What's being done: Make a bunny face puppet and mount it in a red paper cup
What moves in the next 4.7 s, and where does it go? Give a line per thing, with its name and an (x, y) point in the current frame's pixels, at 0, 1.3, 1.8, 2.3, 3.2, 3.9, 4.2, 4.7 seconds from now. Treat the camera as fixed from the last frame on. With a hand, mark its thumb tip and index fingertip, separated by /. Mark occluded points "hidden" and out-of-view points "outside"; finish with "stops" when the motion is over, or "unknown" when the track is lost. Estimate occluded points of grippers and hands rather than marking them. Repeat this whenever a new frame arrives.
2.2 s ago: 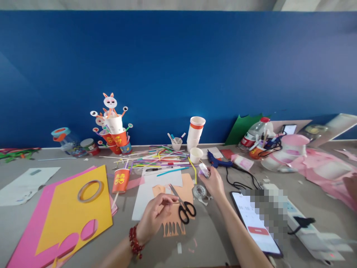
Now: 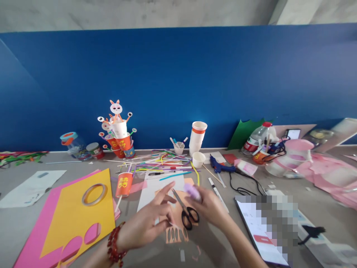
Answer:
white and purple glue stick: (196, 195) (204, 175) stops
purple glue stick cap: (189, 189) (207, 169) stops
white paper bunny face with yellow back: hidden (173, 215) (176, 197) (179, 199) (170, 199) (157, 190) (152, 189) (154, 190)
left hand: (170, 222)/(173, 227) (172, 215)/(178, 212) (165, 202)/(168, 201) (166, 206)/(168, 196) (168, 205)/(171, 194) (155, 192)/(156, 189) (149, 188)/(154, 185) (151, 194)/(154, 189)
right hand: (190, 196)/(190, 195) (176, 207)/(177, 208) (184, 195)/(186, 199) (186, 197)/(188, 201) (174, 196)/(176, 202) (180, 194)/(184, 200) (172, 203)/(167, 203) (169, 204)/(165, 203)

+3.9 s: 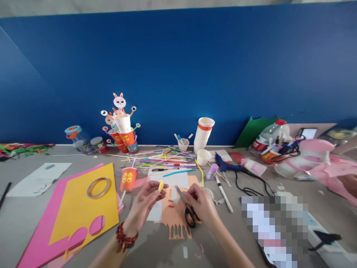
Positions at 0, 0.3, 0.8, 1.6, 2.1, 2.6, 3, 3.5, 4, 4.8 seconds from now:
white paper bunny face with yellow back: (161, 187) (156, 186) (158, 187) (164, 196) (169, 201) (177, 212) (183, 214) stops
peach and red paper bunny ear: (171, 201) (171, 201) hidden hidden hidden hidden (184, 204) (183, 203) (183, 202) (183, 200)
left hand: (159, 189)/(160, 186) (153, 185)/(158, 182) (156, 191)/(158, 186) (165, 201)/(165, 191) (164, 198)/(163, 196) (167, 213)/(173, 217) (177, 213)/(173, 216) (179, 210)/(175, 213) (181, 210)/(174, 212) (181, 208)/(175, 211)
right hand: (184, 192)/(188, 198) (176, 200)/(170, 199) (173, 200)/(169, 200) (171, 201)/(173, 202) (182, 206)/(178, 212) (192, 212)/(193, 216) (187, 202)/(189, 206) (184, 199)/(187, 203) (184, 199)/(186, 202) (183, 203)/(186, 207)

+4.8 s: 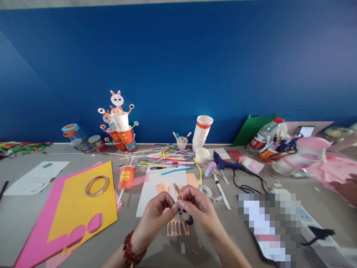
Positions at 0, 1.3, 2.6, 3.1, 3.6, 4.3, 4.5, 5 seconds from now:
white paper bunny face with yellow back: (181, 210) (163, 194) (158, 191) (159, 191) (159, 192) (167, 200) (168, 201) (169, 205)
peach and red paper bunny ear: (180, 197) (158, 183) (154, 182) (154, 182) (154, 182) (164, 189) (167, 190) (169, 193)
peach and red paper bunny ear: (168, 205) (168, 205) (168, 205) hidden hidden (175, 188) (176, 190) (174, 192)
left hand: (178, 205)/(173, 209) (160, 193)/(158, 195) (155, 191)/(153, 193) (156, 191)/(153, 194) (156, 191)/(154, 194) (164, 196)/(161, 200) (166, 198)/(163, 201) (167, 199)/(164, 203)
right hand: (180, 200)/(184, 204) (182, 195)/(184, 199) (174, 208)/(168, 202) (172, 209)/(168, 204) (176, 208)/(170, 206) (175, 186)/(177, 186) (177, 189)/(172, 185) (170, 198)/(172, 198)

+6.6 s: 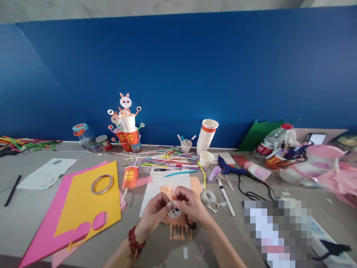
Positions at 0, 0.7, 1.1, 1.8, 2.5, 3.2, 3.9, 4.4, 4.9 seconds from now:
white paper bunny face with yellow back: (174, 210) (170, 203) stops
right hand: (174, 202)/(176, 202) (177, 194)/(174, 193) (178, 193)/(176, 189) (175, 198)/(173, 196) (176, 196)/(173, 189) (175, 196)/(171, 192) (174, 197)/(171, 192) (174, 199)/(171, 188) (174, 199)/(172, 187)

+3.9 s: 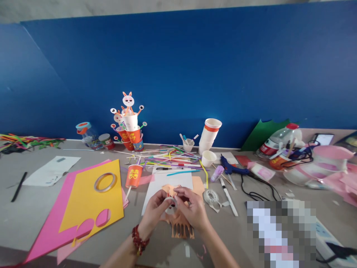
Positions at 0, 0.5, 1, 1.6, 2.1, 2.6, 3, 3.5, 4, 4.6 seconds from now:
white paper bunny face with yellow back: (171, 206) (170, 206) (171, 205) (171, 203) (171, 202) (171, 203) (172, 204) (173, 205) (173, 205) (173, 199)
left hand: (173, 198)/(167, 203) (173, 197)/(167, 202) (173, 197)/(168, 202) (173, 197)/(170, 199) (171, 197)/(169, 200) (172, 198)/(170, 199) (172, 197)/(169, 193) (172, 197)/(170, 194) (172, 197)/(170, 194) (164, 192)/(166, 189)
right hand: (177, 197)/(173, 192) (176, 198)/(173, 187) (176, 198)/(174, 186) (176, 197)/(175, 186) (175, 197)/(174, 187) (175, 198)/(176, 200) (175, 198)/(177, 201) (176, 199)/(179, 202) (175, 198)/(178, 202) (177, 195)/(180, 199)

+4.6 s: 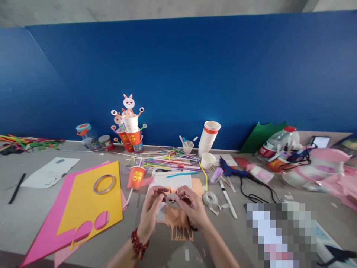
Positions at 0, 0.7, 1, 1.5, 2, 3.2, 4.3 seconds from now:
white paper bunny face with yellow back: (173, 201) (181, 193) (177, 196) (176, 197) (176, 196) (175, 202) (175, 196)
peach and red paper bunny ear: (176, 191) (181, 182) (177, 184) (175, 187) (175, 185) (178, 191) (178, 190)
left hand: (164, 194)/(166, 191) (161, 192)/(160, 209) (169, 198)/(169, 196) (176, 195)/(174, 200) (164, 188)/(161, 198) (174, 197)/(171, 203) (171, 193)/(169, 187)
right hand: (176, 197)/(180, 201) (186, 188)/(188, 193) (183, 192)/(185, 197) (180, 195)/(183, 200) (180, 193)/(184, 201) (177, 197)/(178, 200) (178, 194)/(180, 199)

